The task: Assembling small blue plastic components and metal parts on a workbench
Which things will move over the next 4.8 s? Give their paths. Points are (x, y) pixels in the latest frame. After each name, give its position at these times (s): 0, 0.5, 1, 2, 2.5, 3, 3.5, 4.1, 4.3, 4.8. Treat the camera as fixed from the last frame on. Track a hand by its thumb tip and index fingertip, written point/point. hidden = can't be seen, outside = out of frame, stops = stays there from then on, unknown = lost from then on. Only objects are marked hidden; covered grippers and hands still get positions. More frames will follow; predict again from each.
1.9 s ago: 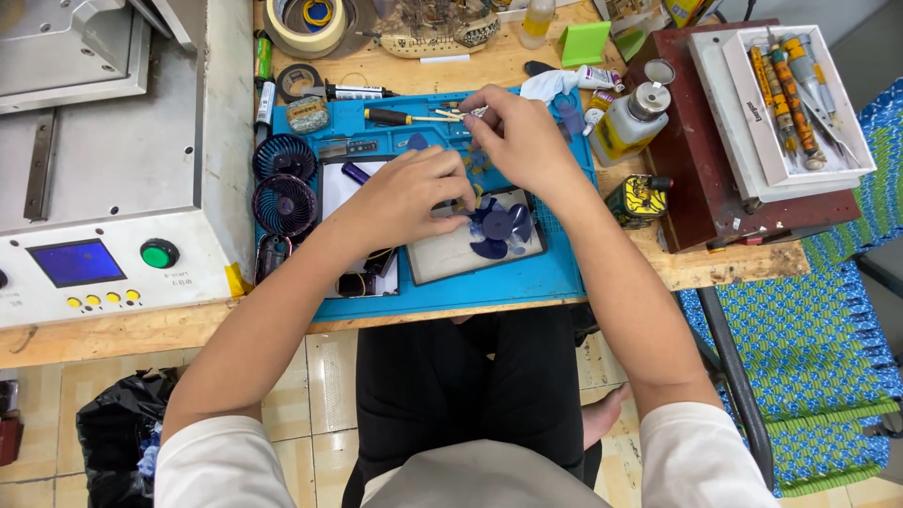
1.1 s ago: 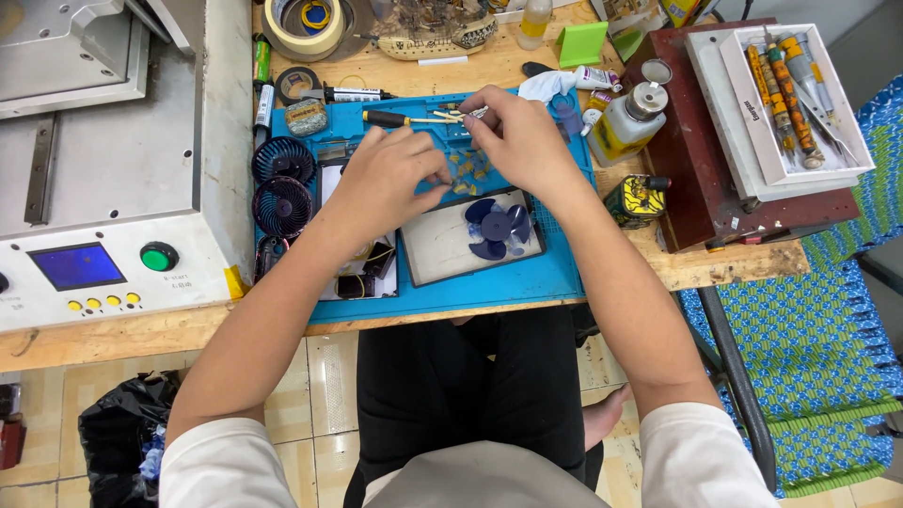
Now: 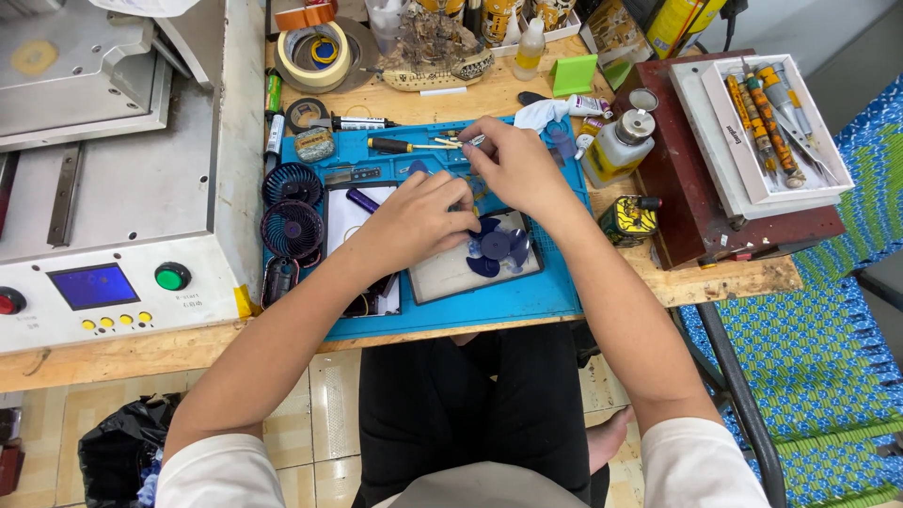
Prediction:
dark blue plastic fan propeller: (497, 246) (496, 246) (498, 245) (434, 139) (437, 139) (432, 128) (446, 137) (448, 153) (451, 153) (460, 149)
left hand: (462, 231)/(464, 227) (465, 230)/(468, 225) (474, 223)/(464, 225) (399, 123)/(386, 145) (406, 129)/(393, 148) (422, 150)/(406, 93) (440, 165)/(423, 109) (437, 164)/(435, 121) (440, 168)/(425, 117) (375, 224)/(357, 221)
right hand: (470, 149)/(461, 139) (470, 150)/(462, 140) (470, 151)/(462, 141) (436, 164)/(449, 80) (435, 173)/(439, 97) (436, 170)/(448, 67) (479, 115)/(456, 73) (481, 134)/(434, 125) (464, 148)/(430, 127) (449, 136)/(442, 120)

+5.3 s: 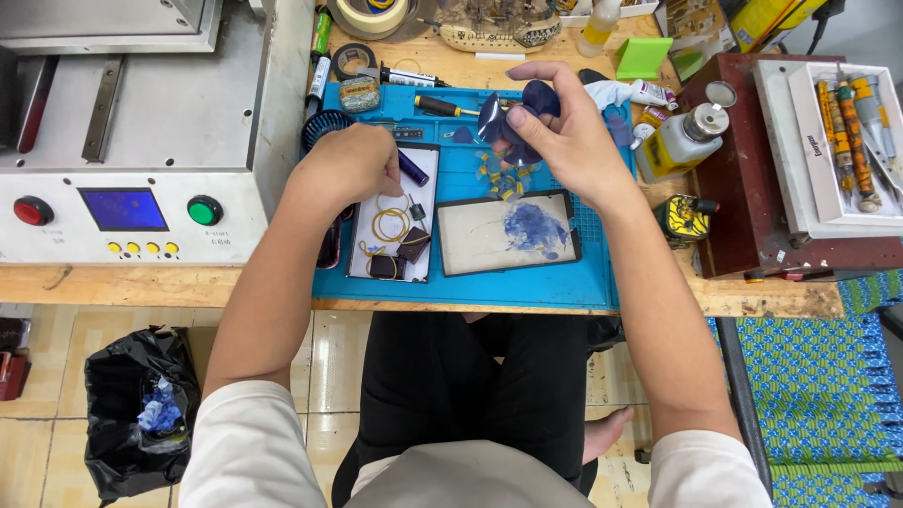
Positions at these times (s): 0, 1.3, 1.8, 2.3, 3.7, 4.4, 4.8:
dark blue plastic fan propeller: (518, 123) (538, 111) (547, 109) (532, 145) (517, 125) stops
yellow rubber band: (391, 199) (513, 123) (529, 146) (517, 150) hidden hidden hidden
left hand: (394, 197)/(391, 193) (491, 148)/(491, 141) (514, 176)/(514, 177) (492, 145)/(498, 135) (469, 124)/(487, 133) (473, 131)/(491, 139) (475, 132)/(492, 139)
right hand: (510, 111)/(513, 79) (535, 84)/(534, 90) (540, 78)/(544, 69) (524, 119)/(506, 85) (694, 99)/outside (679, 105)/outside (613, 75)/(589, 48)

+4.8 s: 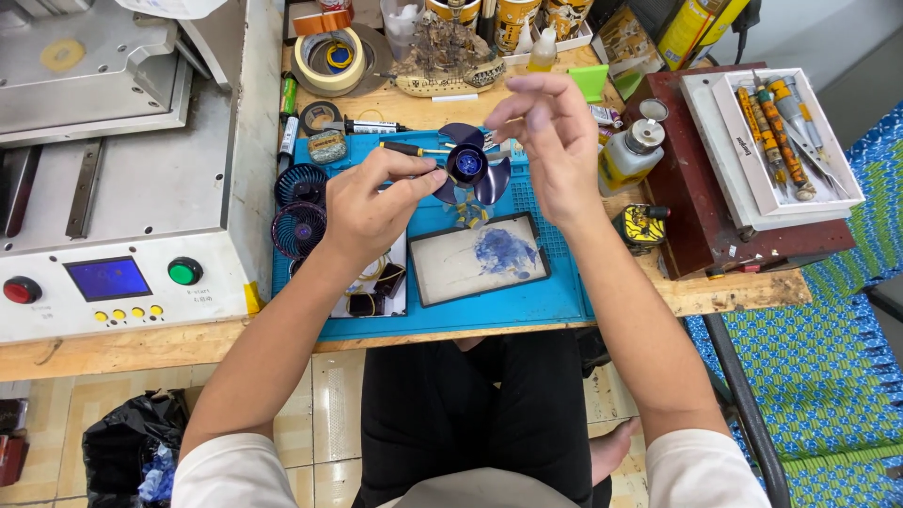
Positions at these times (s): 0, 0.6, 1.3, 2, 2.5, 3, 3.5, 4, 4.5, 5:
dark blue plastic fan propeller: (468, 165) (471, 164) (471, 137) (491, 137) (456, 191) (470, 147) (482, 136) (500, 132) (464, 197) (466, 154)
yellow rubber band: hidden hidden (450, 135) (472, 144) (440, 191) (454, 151) (464, 156) (481, 142) (448, 199) (453, 151)
left hand: (427, 172)/(442, 177) (434, 167)/(439, 163) (438, 163)/(429, 137) (445, 176)/(448, 172) (420, 157)/(425, 162) (443, 166)/(439, 168) (459, 187)/(456, 183) (455, 180)/(457, 176) (428, 166)/(432, 169) (446, 169)/(441, 167)
right hand: (534, 112)/(514, 89) (546, 93)/(538, 138) (472, 126)/(468, 101) (497, 115)/(495, 112) (442, 181)/(436, 172) (470, 129)/(468, 120) (484, 113)/(479, 110) (506, 107)/(502, 108) (453, 189)/(453, 188) (464, 140)/(465, 131)

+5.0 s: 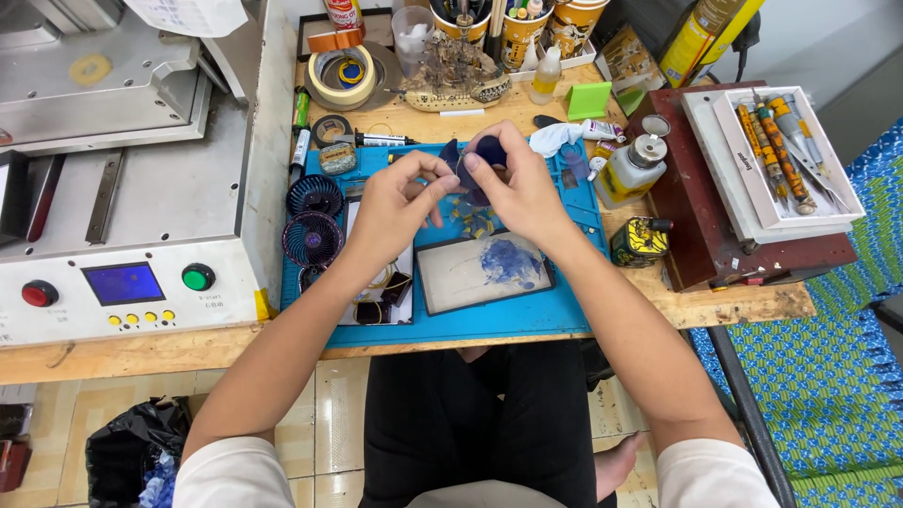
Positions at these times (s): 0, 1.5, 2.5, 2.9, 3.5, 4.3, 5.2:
dark blue plastic fan propeller: (473, 167) (466, 175) (460, 191) (455, 203) (483, 160) (477, 194) (483, 158)
yellow rubber band: hidden (372, 273) (412, 211) (434, 177) (453, 177) (463, 198) (465, 169)
left hand: (454, 180)/(449, 179) (373, 271)/(368, 261) (407, 165)/(409, 159) (425, 169)/(426, 158) (446, 198)/(443, 192) (444, 203)/(447, 194) (450, 184)/(456, 179)
right hand: (471, 153)/(472, 144) (461, 174)/(458, 129) (460, 179)/(443, 147) (450, 204)/(441, 178) (480, 144)/(477, 134) (472, 177)/(452, 151) (489, 136)/(487, 123)

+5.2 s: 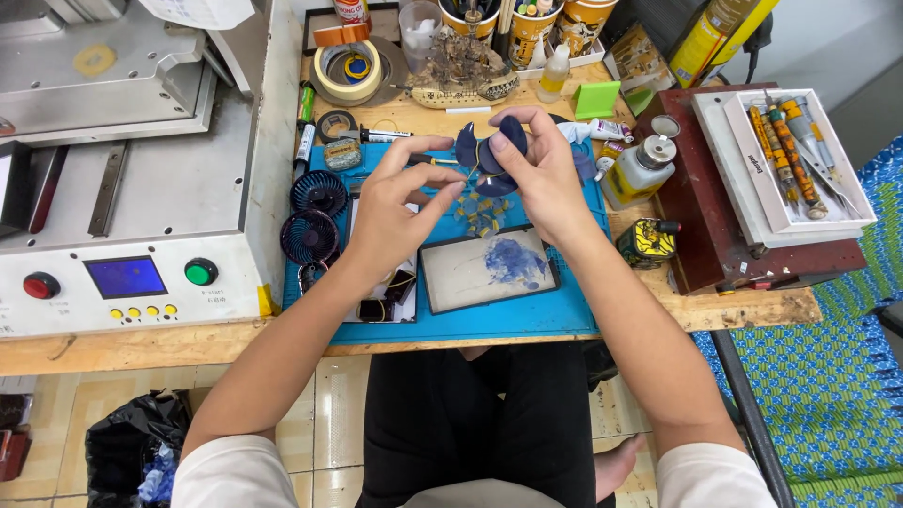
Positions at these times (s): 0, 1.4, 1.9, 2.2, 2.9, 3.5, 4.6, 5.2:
dark blue plastic fan propeller: (491, 155) (489, 154) (496, 153) (490, 172) (473, 216) (476, 159) (471, 164) (471, 170)
left hand: (458, 181)/(464, 176) (459, 191)/(460, 183) (467, 194)/(471, 190) (461, 195)/(461, 189) (446, 199)/(447, 204) (439, 164)/(440, 160) (375, 263)/(371, 256) (372, 242)/(373, 238)
right hand: (498, 134)/(496, 120) (490, 132)/(495, 117) (506, 129)/(506, 116) (491, 149)/(482, 136) (465, 210)/(465, 190) (476, 146)/(485, 131) (470, 172)/(477, 138) (471, 180)/(475, 148)

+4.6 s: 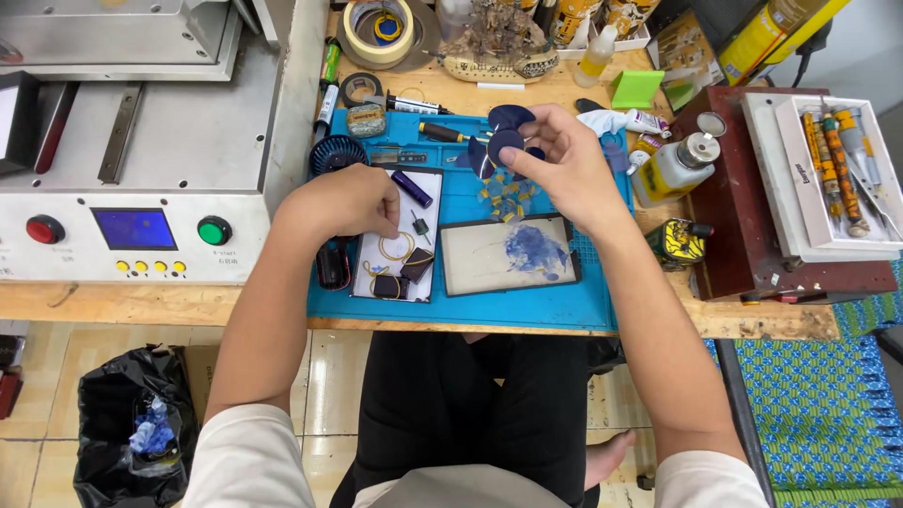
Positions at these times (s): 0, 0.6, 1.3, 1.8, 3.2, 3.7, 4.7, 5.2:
dark blue plastic fan propeller: (505, 144) (503, 151) (506, 153) (510, 150) (500, 178) (524, 145) (499, 173) (535, 123)
yellow rubber band: (395, 246) (399, 229) (403, 223) (424, 158) (493, 161) (510, 147) (488, 164) (517, 125)
left hand: (392, 238)/(388, 230) (394, 216)/(394, 212) (399, 212)/(403, 208) (420, 148)/(423, 133) (492, 137)/(490, 134) (501, 146)/(499, 145) (478, 131)/(483, 133) (498, 156)/(502, 154)
right hand: (504, 152)/(514, 117) (503, 161)/(510, 127) (505, 151)/(501, 125) (508, 147)/(503, 124) (492, 173)/(490, 150) (514, 142)/(517, 121) (496, 168)/(493, 146) (540, 112)/(548, 96)

